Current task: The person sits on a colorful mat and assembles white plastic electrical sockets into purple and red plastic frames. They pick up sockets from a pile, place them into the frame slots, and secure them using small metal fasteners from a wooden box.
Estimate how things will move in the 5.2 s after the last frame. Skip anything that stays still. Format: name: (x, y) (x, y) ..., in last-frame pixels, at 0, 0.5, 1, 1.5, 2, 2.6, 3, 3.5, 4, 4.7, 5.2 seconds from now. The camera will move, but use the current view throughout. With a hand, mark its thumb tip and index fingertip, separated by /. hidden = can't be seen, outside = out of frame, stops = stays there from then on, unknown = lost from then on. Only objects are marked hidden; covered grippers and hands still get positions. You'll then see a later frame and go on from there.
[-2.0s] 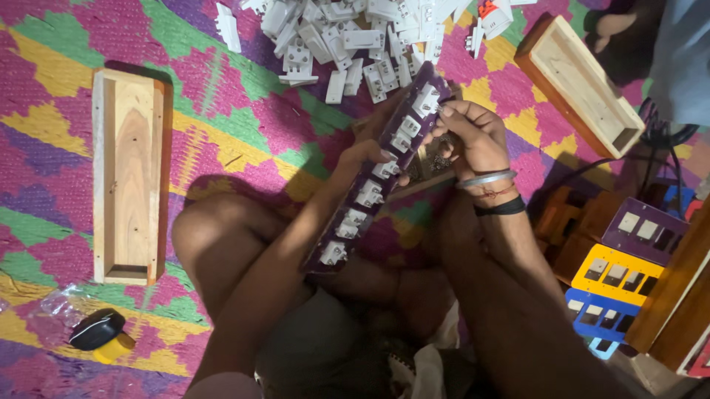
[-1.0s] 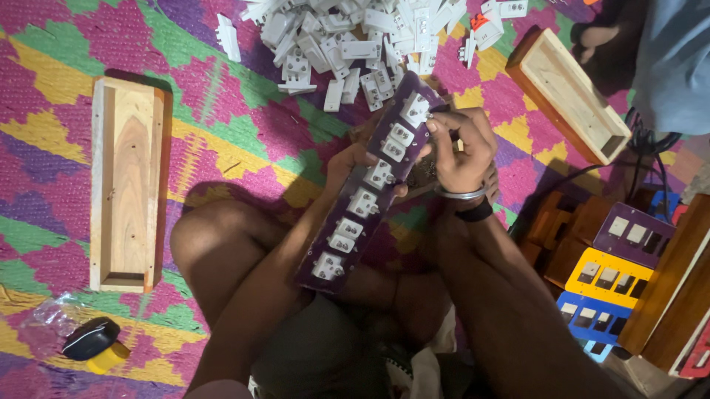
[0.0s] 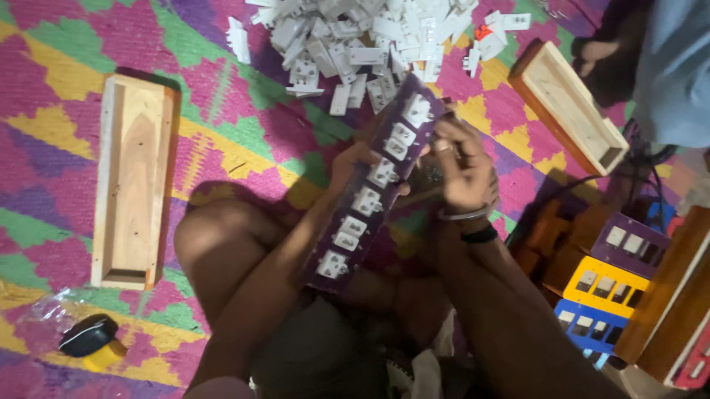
purple frame with white sockets: (376, 183) (371, 186) (373, 188) (376, 193) (379, 195) stops
left hand: (377, 156)/(401, 111) (382, 161)/(411, 156) (385, 163)/(421, 139) (388, 172)/(413, 123) (393, 174)/(419, 126) (387, 164)/(428, 147) (385, 167)/(422, 139) (390, 171)/(416, 133) (387, 171)/(413, 131) (386, 171)/(421, 152) (383, 164)/(419, 143)
right hand: (443, 144)/(440, 128) (429, 163)/(426, 149) (431, 169)/(429, 156) (452, 148)/(448, 143) (450, 147)/(443, 148) (445, 144)/(449, 143) (445, 143)/(449, 143) (451, 145)/(451, 142) (444, 152)/(447, 145) (435, 159)/(462, 145) (456, 169)/(462, 135)

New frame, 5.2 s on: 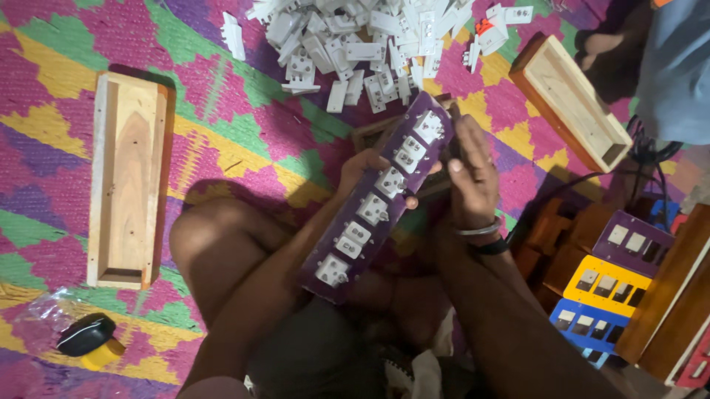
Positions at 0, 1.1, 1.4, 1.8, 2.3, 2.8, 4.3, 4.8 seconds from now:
purple frame with white sockets: (379, 196) (383, 193) (383, 196) (384, 204) (386, 205) (390, 209) (389, 213) (391, 216)
left hand: (382, 161)/(418, 140) (403, 171)/(420, 121) (408, 175)/(423, 124) (409, 184)/(428, 136) (412, 187)/(429, 136) (416, 192)/(433, 140) (415, 195)/(435, 144) (419, 198)/(437, 151)
right hand: (456, 166)/(462, 132) (437, 168)/(438, 164) (454, 148)/(459, 150) (450, 143)/(447, 139) (447, 143)/(450, 139) (453, 140)/(454, 143) (462, 148)/(460, 148) (455, 150)/(462, 148)

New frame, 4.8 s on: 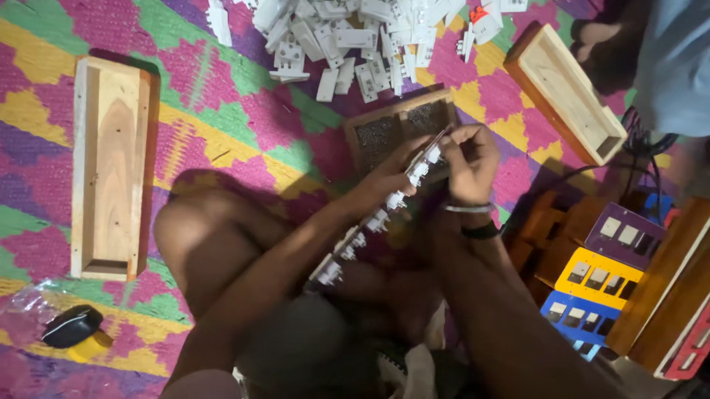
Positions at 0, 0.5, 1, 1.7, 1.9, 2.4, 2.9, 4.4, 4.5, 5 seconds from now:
purple frame with white sockets: (383, 207) (71, 124) (85, 138) (469, 97) (498, 126) (533, 127) stops
long wooden box: (113, 170) (113, 170) (121, 124) (461, 116) (491, 137) (526, 145) stops
red plastic frame: hidden hidden hidden outside outside outside outside (207, 108) (135, 134) (175, 166)
long wooden box with orange sides: hidden hidden hidden (691, 293) (691, 293) (691, 293) (691, 293) (223, 76) (122, 114) (110, 172)
left hand: (411, 190)/(430, 142) (122, 117)/(62, 21) (144, 124)/(34, 103) (451, 122)/(500, 80) (485, 135)/(529, 112) (542, 294)/(583, 273) (503, 283)/(563, 267) (171, 140)/(164, 113) (116, 154)/(109, 131) (169, 196)/(155, 177)
right hand: (449, 142)/(455, 140) (443, 134)/(442, 137) (409, 158)/(422, 148) (404, 177)/(417, 169) (394, 178)/(404, 169) (387, 161)/(393, 152) (386, 156)/(391, 146) (404, 156)/(403, 148) (407, 152)/(407, 146) (434, 143)/(438, 147)

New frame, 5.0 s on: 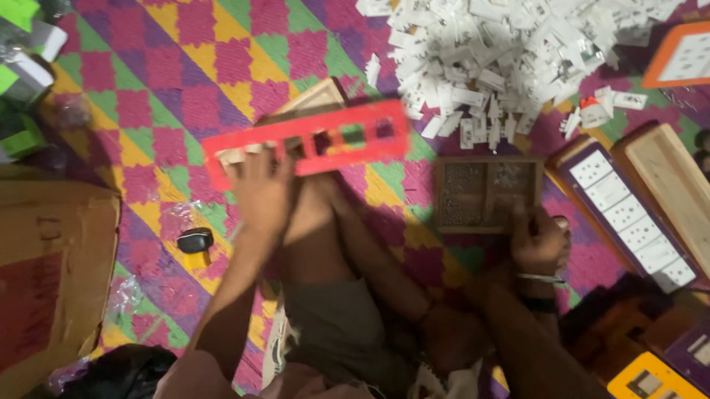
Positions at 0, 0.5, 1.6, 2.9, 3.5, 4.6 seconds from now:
red plastic frame: (306, 144) (498, 188) (408, 42) (357, 16) (472, 76) (486, 100)
white plastic socket: hidden hidden hidden hidden (464, 142) (426, 132)
left hand: (288, 172)/(286, 156) (427, 146)/(408, 107) (321, 85)/(351, 60) (285, 90)/(306, 59) (384, 106)/(425, 91) (435, 117)/(441, 102)
right hand: (517, 211)/(520, 217) (572, 222)/(621, 205) (504, 122)/(504, 114) outside (462, 153)/(467, 128) (465, 171)/(475, 173)

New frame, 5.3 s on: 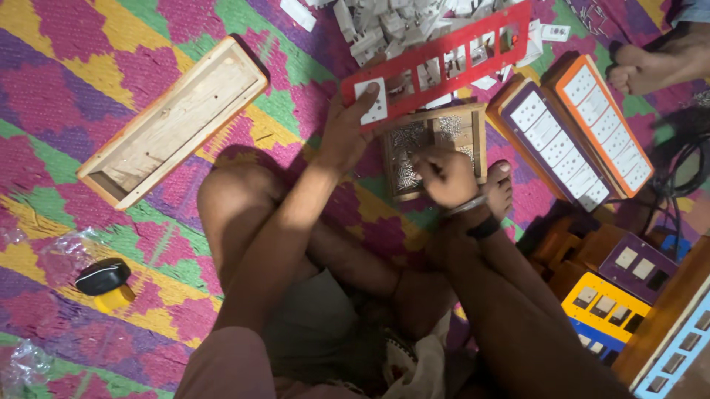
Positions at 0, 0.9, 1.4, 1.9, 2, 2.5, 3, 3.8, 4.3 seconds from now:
red plastic frame: (437, 67) (449, 72) (460, 72) (461, 77) (458, 78) (460, 78) (471, 82) (463, 76) (438, 61)
white plastic socket: (372, 101) (382, 109) (389, 112) (397, 116) (397, 116) (403, 119) (402, 122) (406, 121) (377, 100)
left hand: (374, 82)/(383, 54) (380, 84)/(396, 60) (384, 88)/(402, 62) (397, 93)/(414, 64) (400, 92)/(416, 65) (402, 88)/(423, 65) (401, 89)/(427, 70) (405, 91)/(424, 76) (364, 66)/(381, 59)
right hand: (420, 160)/(410, 156) (421, 159)/(417, 143) (413, 147)/(408, 138) (405, 139)/(403, 136) (409, 138)/(408, 133) (405, 145)/(405, 142) (412, 141)/(413, 139) (413, 137)/(420, 137) (407, 164)/(419, 151)

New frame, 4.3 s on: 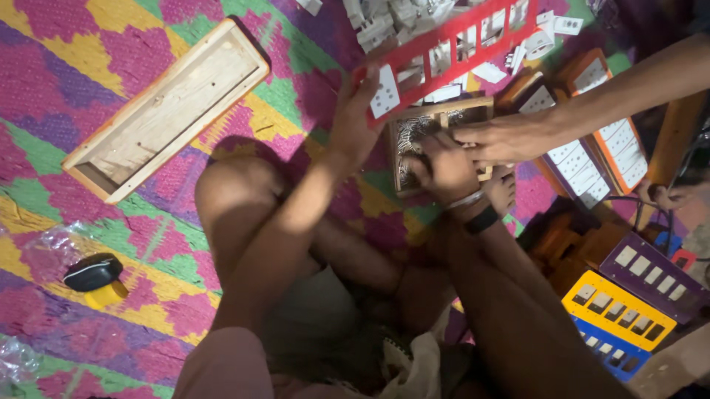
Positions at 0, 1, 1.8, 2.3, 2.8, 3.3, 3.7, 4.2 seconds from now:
red plastic frame: (449, 53) (481, 94) (483, 79) (517, 63) (490, 56) (426, 37) (444, 43) (450, 40)
white plastic socket: (384, 92) (407, 120) (400, 109) (421, 99) (397, 90) (390, 82) (405, 95) (409, 96)
left hand: (372, 56)/(389, 48) (398, 90)/(427, 80) (379, 79)/(411, 64) (413, 145)/(407, 84) (385, 102)/(384, 74) (380, 99)/(370, 67) (397, 110)/(389, 79) (402, 111)/(392, 79)
right hand: (410, 158)/(423, 145) (420, 120)/(422, 122) (423, 116)/(429, 146) (504, 92)/(489, 98) (479, 78)/(471, 78) (449, 160)/(445, 147) (449, 156)/(455, 155) (450, 158)/(453, 155)

